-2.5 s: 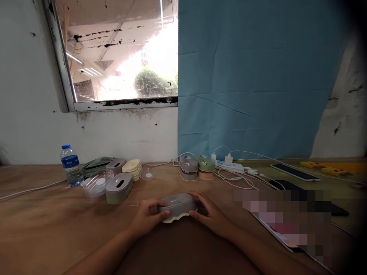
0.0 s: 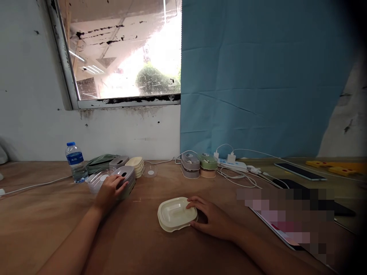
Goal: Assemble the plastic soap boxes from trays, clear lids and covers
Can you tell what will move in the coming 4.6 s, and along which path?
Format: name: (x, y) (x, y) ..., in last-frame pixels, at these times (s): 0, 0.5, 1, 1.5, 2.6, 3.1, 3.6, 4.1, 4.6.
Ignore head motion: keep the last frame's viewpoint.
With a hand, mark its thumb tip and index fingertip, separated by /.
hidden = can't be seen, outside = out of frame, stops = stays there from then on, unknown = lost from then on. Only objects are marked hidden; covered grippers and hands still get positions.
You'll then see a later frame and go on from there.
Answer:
cream soap box tray: (177, 214) (176, 210) (154, 192) (143, 188) (143, 186) (143, 185) (142, 188) stops
clear lid with sticker: (190, 158) (190, 158) (190, 158) (190, 158) (186, 160) (182, 167) (172, 208) (173, 213) (174, 212)
grey slotted soap box cover: (190, 162) (190, 162) (190, 162) (190, 162) (186, 164) (183, 170) (174, 214) (175, 218) (176, 219)
left hand: (127, 184)/(127, 179) (149, 204)/(152, 195) (156, 205)/(160, 203) (147, 197)/(149, 195) (147, 196)/(151, 194) (150, 196)/(154, 190) (161, 208)/(163, 189) (163, 236)/(169, 199) (166, 238)/(169, 198)
right hand: (194, 224)/(187, 210) (194, 216)/(188, 205) (198, 208)/(195, 205) (197, 208)/(192, 204) (186, 166)/(187, 160) (186, 178)/(186, 170) (194, 233)/(188, 222) (198, 232)/(193, 224) (199, 230)/(193, 209)

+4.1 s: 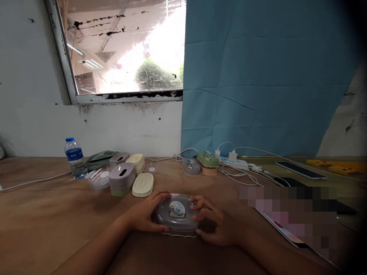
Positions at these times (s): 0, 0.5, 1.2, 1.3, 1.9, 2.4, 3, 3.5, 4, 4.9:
clear lid with sticker: (178, 211) (179, 210) (182, 205) (183, 205) (189, 205) (184, 201) (160, 155) (154, 163) stops
left hand: (166, 233)/(171, 196) (169, 235)/(172, 195) (165, 210)/(168, 200) (164, 209)/(167, 194) (164, 216)/(172, 211) (165, 217)/(172, 216) (160, 167)/(160, 167) (155, 166)/(155, 167) (153, 170)/(154, 172) (187, 242)/(193, 203)
right hand: (201, 230)/(196, 221) (203, 228)/(197, 207) (201, 210)/(202, 202) (202, 206)/(204, 205) (202, 200)/(206, 204) (202, 198)/(198, 195) (204, 202)/(197, 195) (203, 207)/(196, 202) (202, 207)/(197, 207) (201, 202)/(198, 203)

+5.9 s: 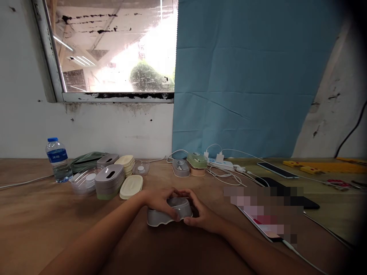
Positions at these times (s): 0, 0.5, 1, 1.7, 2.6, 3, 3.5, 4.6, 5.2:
grey slotted soap box cover: (170, 212) (170, 210) (168, 205) (165, 201) (171, 203) (165, 190) (154, 173) (124, 153) (158, 174)
cream soap box tray: hidden (170, 220) (169, 223) (173, 218) (181, 214) (176, 211) stops
left hand: (179, 222)/(182, 195) (179, 219)/(181, 194) (177, 210)/(175, 186) (176, 199)/(167, 188) (164, 225)/(166, 209) (162, 198)/(163, 189) (155, 167)/(155, 160) (124, 161)/(125, 154) (162, 187)/(166, 183)
right hand: (185, 221)/(180, 193) (187, 221)/(182, 191) (190, 239)/(180, 191) (192, 238)/(181, 191) (193, 231)/(184, 189) stops

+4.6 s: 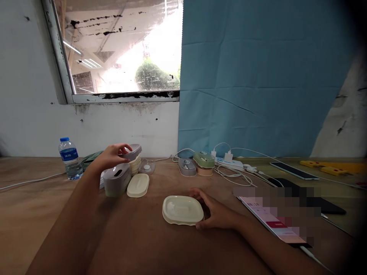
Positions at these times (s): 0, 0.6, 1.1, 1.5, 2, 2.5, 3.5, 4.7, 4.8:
grey slotted soap box cover: (131, 152) (164, 173) (163, 166) stops
cream soap box tray: (183, 210) (183, 210) (184, 210) (184, 210) (183, 207) (193, 183) (148, 167) (140, 182) (140, 181)
left hand: (130, 160)/(132, 154) (168, 186)/(172, 183) (166, 173)/(171, 172) (165, 172)/(170, 170) (187, 183)/(188, 179) (180, 185)/(183, 182) (148, 184)/(148, 175) (136, 198)/(139, 191) (135, 198)/(139, 191)
right hand: (200, 230)/(190, 192) (201, 231)/(189, 193) (201, 231)/(189, 194) (201, 231)/(189, 194) (198, 224)/(191, 200) (207, 182)/(199, 185) (198, 193)/(198, 192) stops

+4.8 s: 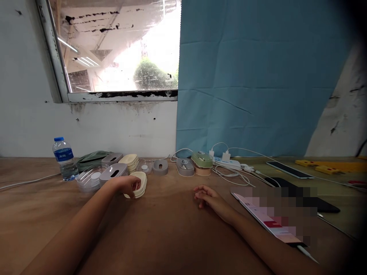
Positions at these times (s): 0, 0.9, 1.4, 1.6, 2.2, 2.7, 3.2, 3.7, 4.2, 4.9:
clear lid with sticker: (185, 163) (185, 163) (183, 165) (185, 174) (191, 177) (186, 207) (187, 202) (200, 182) (197, 189) (146, 163)
grey slotted soap box cover: (185, 167) (185, 167) (182, 168) (184, 177) (190, 181) (186, 211) stops
left hand: (132, 199)/(136, 191) (157, 185)/(153, 179) (154, 187)/(157, 186) (158, 190)/(161, 187) (164, 194)/(167, 185) (171, 221)/(172, 200) (169, 207)/(168, 194) (175, 206)/(181, 205) (180, 198)/(182, 199) (151, 164)/(150, 161)
right hand: (196, 193)/(195, 191) (187, 194)/(180, 182) (185, 178)/(184, 166) (184, 184)/(187, 174) (193, 186)/(198, 170) (199, 228)/(188, 196) (199, 218)/(193, 193) (221, 178)/(204, 179) (213, 178)/(206, 182) (207, 186)/(209, 187)

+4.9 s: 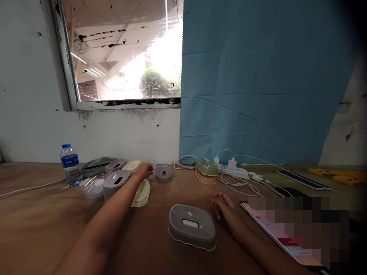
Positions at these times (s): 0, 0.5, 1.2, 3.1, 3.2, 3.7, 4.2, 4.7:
grey slotted soap box cover: (192, 225) (192, 225) (194, 225) hidden hidden (169, 165) (164, 169) (163, 169)
cream soap box tray: (190, 224) (190, 224) (191, 224) (182, 221) (174, 213) (139, 186) stops
right hand: (213, 196)/(215, 196) (214, 196)/(216, 196) (207, 222)/(198, 205) unknown

